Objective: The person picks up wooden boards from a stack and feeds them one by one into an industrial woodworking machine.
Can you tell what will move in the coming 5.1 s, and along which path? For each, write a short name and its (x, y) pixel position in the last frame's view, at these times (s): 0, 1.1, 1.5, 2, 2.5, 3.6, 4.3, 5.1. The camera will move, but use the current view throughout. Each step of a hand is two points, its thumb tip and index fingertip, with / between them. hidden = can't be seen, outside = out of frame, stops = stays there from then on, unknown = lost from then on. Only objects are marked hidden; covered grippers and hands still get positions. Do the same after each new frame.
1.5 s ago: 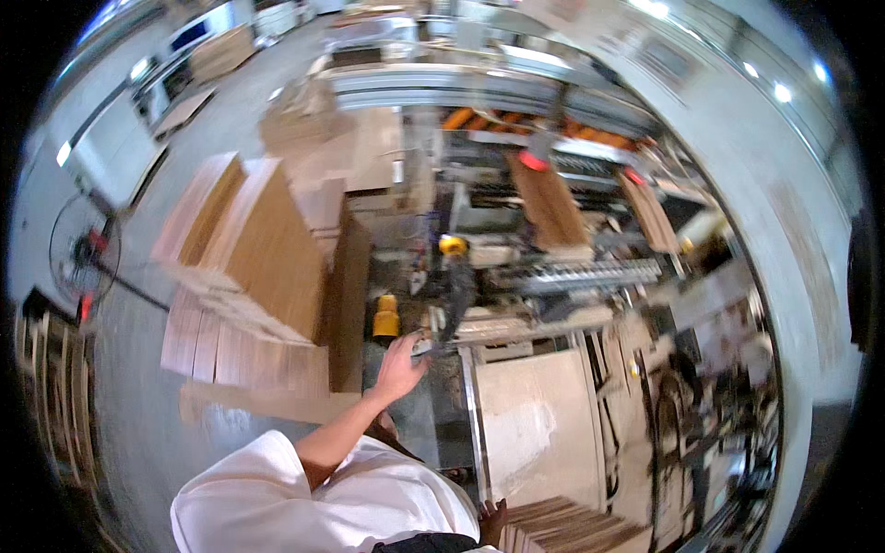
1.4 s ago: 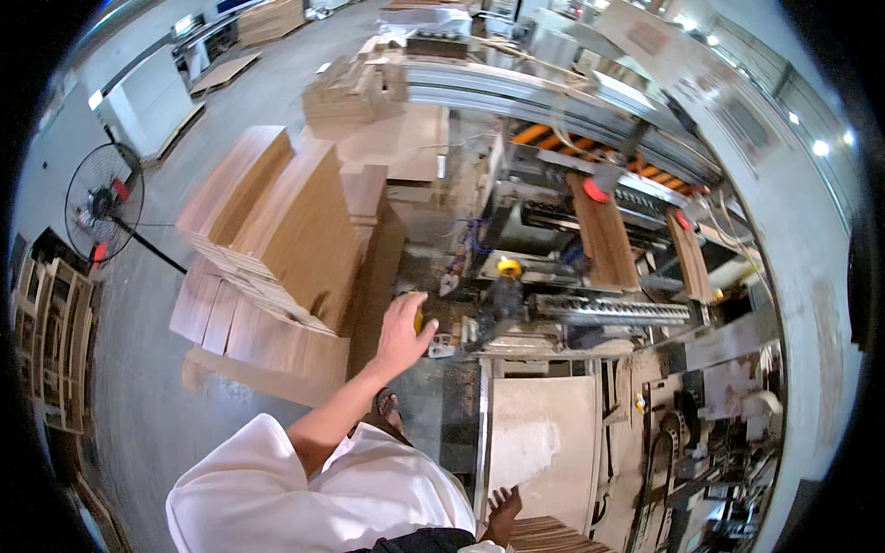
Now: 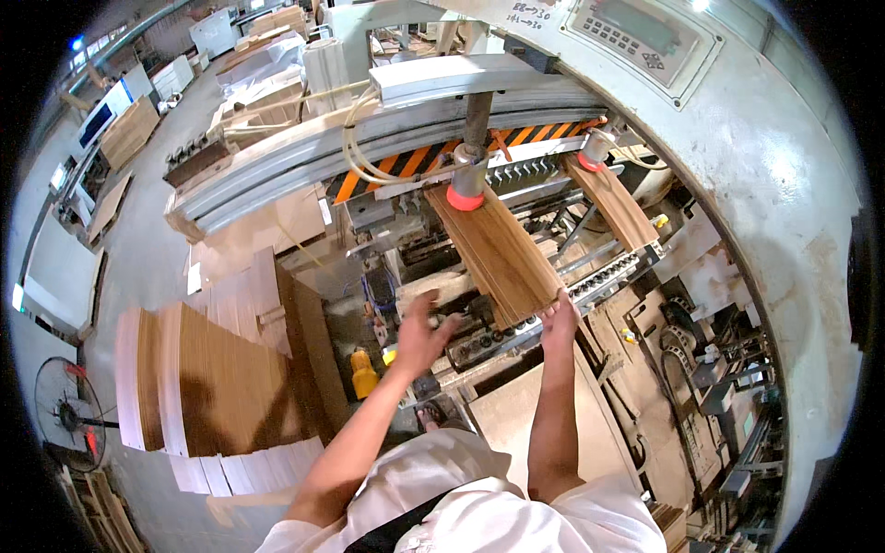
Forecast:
brown wood-grain board: (170, 379) (170, 379) (170, 379) (179, 381) (164, 385) (506, 292) (496, 256) (498, 254)
left hand: (457, 317)/(434, 293) (483, 285)/(473, 285) (323, 307)/(297, 297) (204, 435)/(168, 426) (176, 457)/(166, 452) (430, 336)/(420, 324) (481, 254)/(480, 263) (488, 265)/(484, 273)
right hand: (563, 291)/(555, 290) (630, 281)/(617, 274) (643, 314)/(632, 311) (476, 290)/(473, 284) (385, 364)/(381, 359) (541, 372)/(551, 361) (545, 330)/(565, 320) (559, 340)/(559, 315)

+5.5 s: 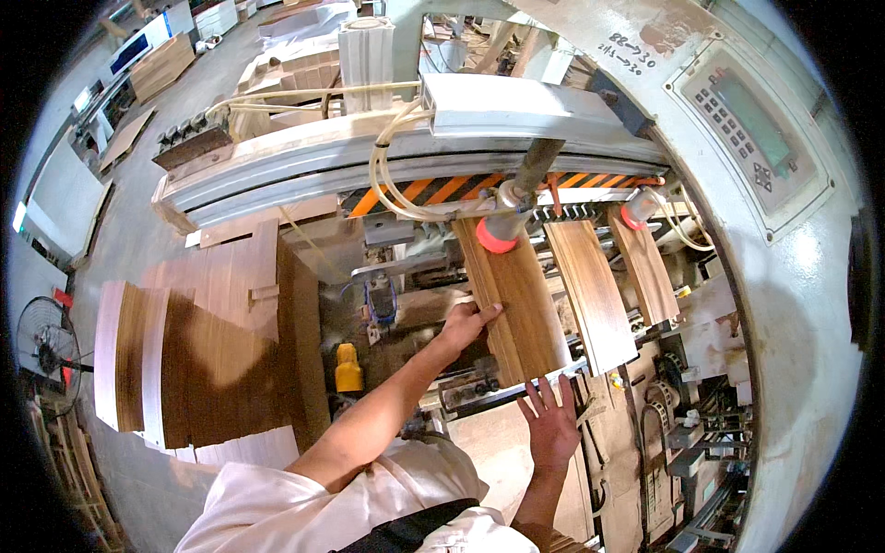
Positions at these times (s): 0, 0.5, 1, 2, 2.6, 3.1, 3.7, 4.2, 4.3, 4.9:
left hand: (499, 306)/(492, 312) (501, 307)/(494, 321) (499, 305)/(493, 316) (490, 323)/(472, 325) (497, 323)/(469, 327) (496, 335)/(469, 318) (503, 393)/(479, 328) (507, 390)/(488, 327) stops
right hand: (566, 409)/(563, 374) (566, 410)/(563, 378) (565, 412)/(559, 374) (562, 378)/(570, 362) (556, 375)/(569, 359) (571, 355)/(572, 348) (571, 356)/(573, 353) (570, 363)/(556, 351) (559, 368)/(557, 356) (549, 368)/(550, 354)

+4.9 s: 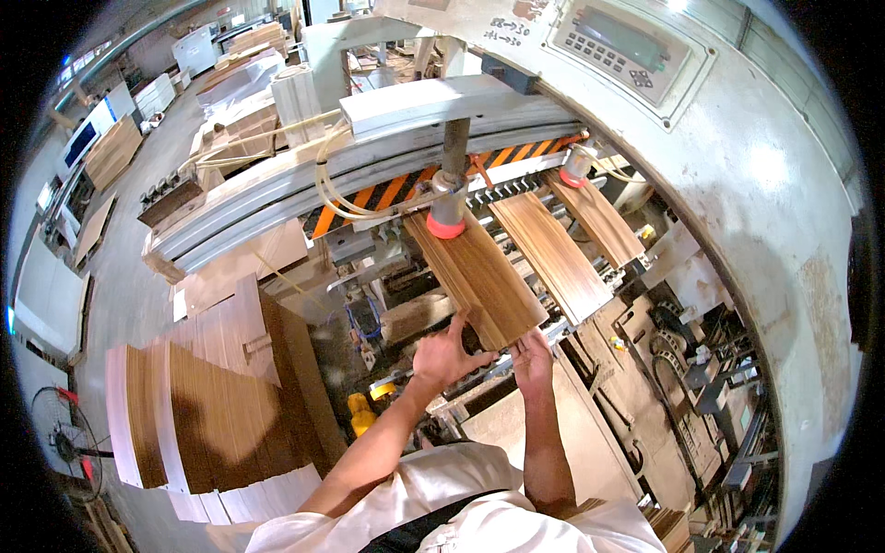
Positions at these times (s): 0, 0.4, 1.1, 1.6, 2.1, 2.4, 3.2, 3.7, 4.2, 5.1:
brown wood-grain board: hidden hidden (589, 374) (602, 327) (554, 250) (555, 249) (565, 248) stops
brown wood-grain board: (120, 415) (120, 415) (120, 415) (120, 415) (120, 415) (120, 415) (117, 418) (121, 408) (270, 386) (501, 288)
left hand: (497, 359)/(459, 309) (495, 355)/(453, 311) (495, 355)/(451, 310) (482, 335)/(449, 311) (483, 341)/(456, 318) (475, 345)/(453, 319) (151, 440)/(121, 446) (134, 446)/(128, 452) (231, 456)/(232, 449) (482, 292)/(459, 293)
right hand: (531, 332)/(528, 319) (533, 320)/(523, 318) (657, 429)/(651, 424) (657, 383)/(650, 372) (597, 293)/(596, 295) (604, 290)/(604, 294) (611, 320)/(615, 320) (540, 387)/(544, 372) (414, 431)/(406, 420) (551, 347)/(560, 332)

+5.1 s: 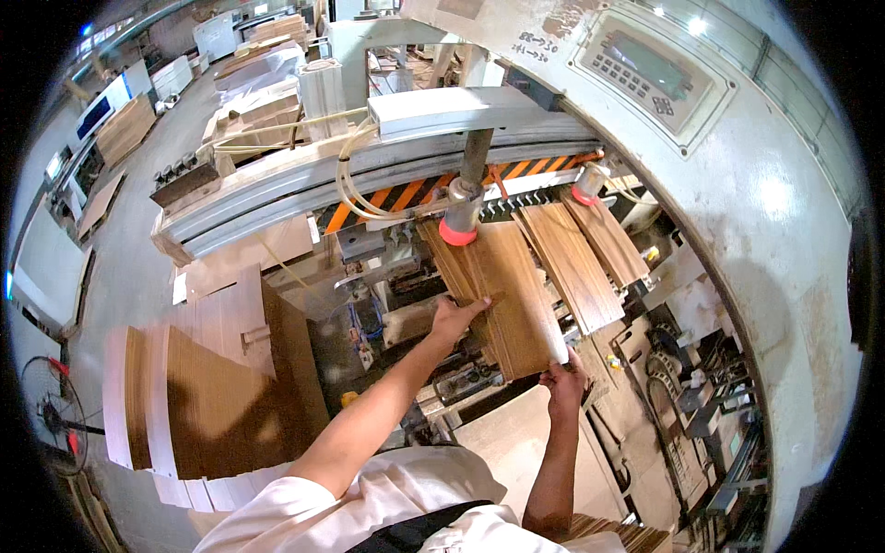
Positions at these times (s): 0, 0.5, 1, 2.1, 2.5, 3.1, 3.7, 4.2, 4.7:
brown wood-grain board: (507, 299) (488, 290) stops
left hand: (488, 301)/(465, 301) (471, 291)/(469, 299) (470, 292)/(468, 303) (467, 283)/(463, 298) (470, 304)/(458, 299) (481, 337)/(452, 312) stops
right hand: (551, 360)/(561, 346) (533, 369)/(546, 356) (534, 372)/(546, 351) (534, 366)/(539, 346) (536, 355)/(540, 347) (568, 333)/(604, 310) (583, 334)/(610, 320) (586, 329)/(614, 313) (587, 330)/(609, 312)

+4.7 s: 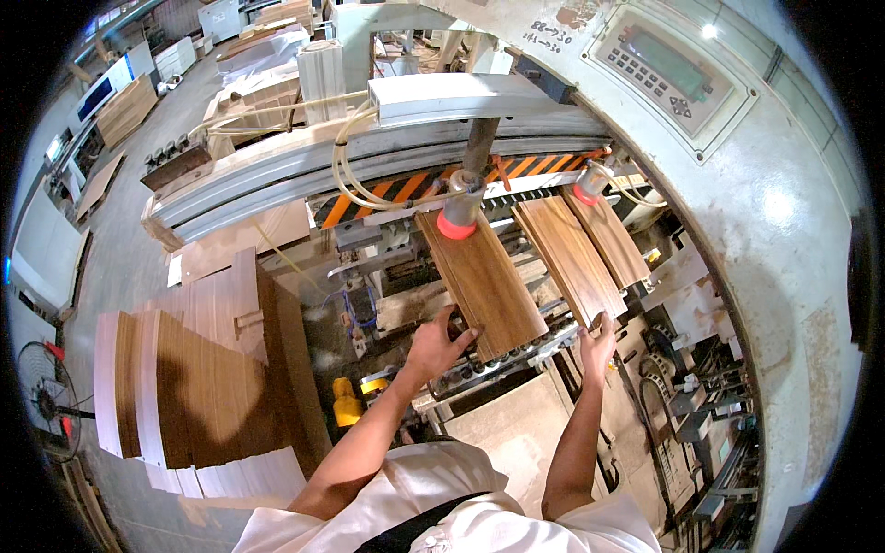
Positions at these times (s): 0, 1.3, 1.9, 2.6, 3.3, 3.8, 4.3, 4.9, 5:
brown wood-grain board: hidden hidden (590, 386) (589, 294) (566, 262) (573, 259) stops
brown wood-grain board: (148, 390) (148, 390) (148, 390) (148, 390) (148, 390) (155, 383) (132, 384) (431, 359) (457, 350)
left hand: (479, 335)/(453, 309) (490, 361)/(461, 297) (492, 359)/(457, 298) (472, 362)/(449, 321) (231, 394)/(195, 374) (180, 431)/(145, 418) (136, 449)/(131, 439) (385, 403)/(388, 398) (414, 404)/(407, 389)
right hand: (585, 330)/(608, 313) (523, 338)/(521, 330) (648, 444)/(641, 450) (631, 343)/(630, 349) (626, 294)/(618, 303) (522, 401)/(524, 393) (386, 436)/(389, 427) (435, 455)/(431, 445) (476, 439)/(470, 430)

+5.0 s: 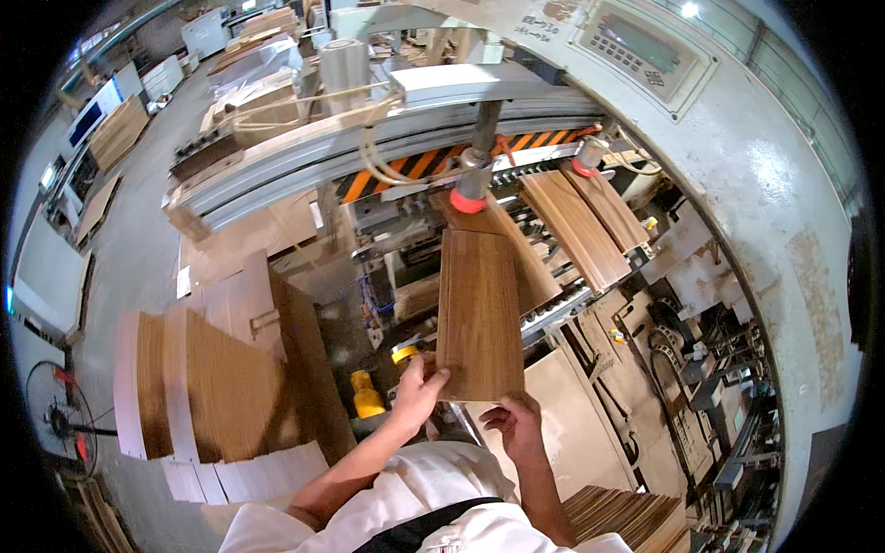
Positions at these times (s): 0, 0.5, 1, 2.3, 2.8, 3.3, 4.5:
brown wood-grain board: (480, 314) (505, 264) (500, 256) stops
left hand: (444, 368)/(436, 356) (496, 269)/(484, 273) (480, 260)/(481, 270) (475, 259)/(474, 266) (475, 256)/(473, 264) (480, 258)/(478, 265) (489, 296)/(474, 284)
right hand: (505, 397)/(499, 391) (559, 320)/(559, 316) (544, 326)/(558, 312) (551, 323)/(555, 303) (550, 324)/(554, 302) (555, 321)/(558, 302) (553, 293)/(558, 288)

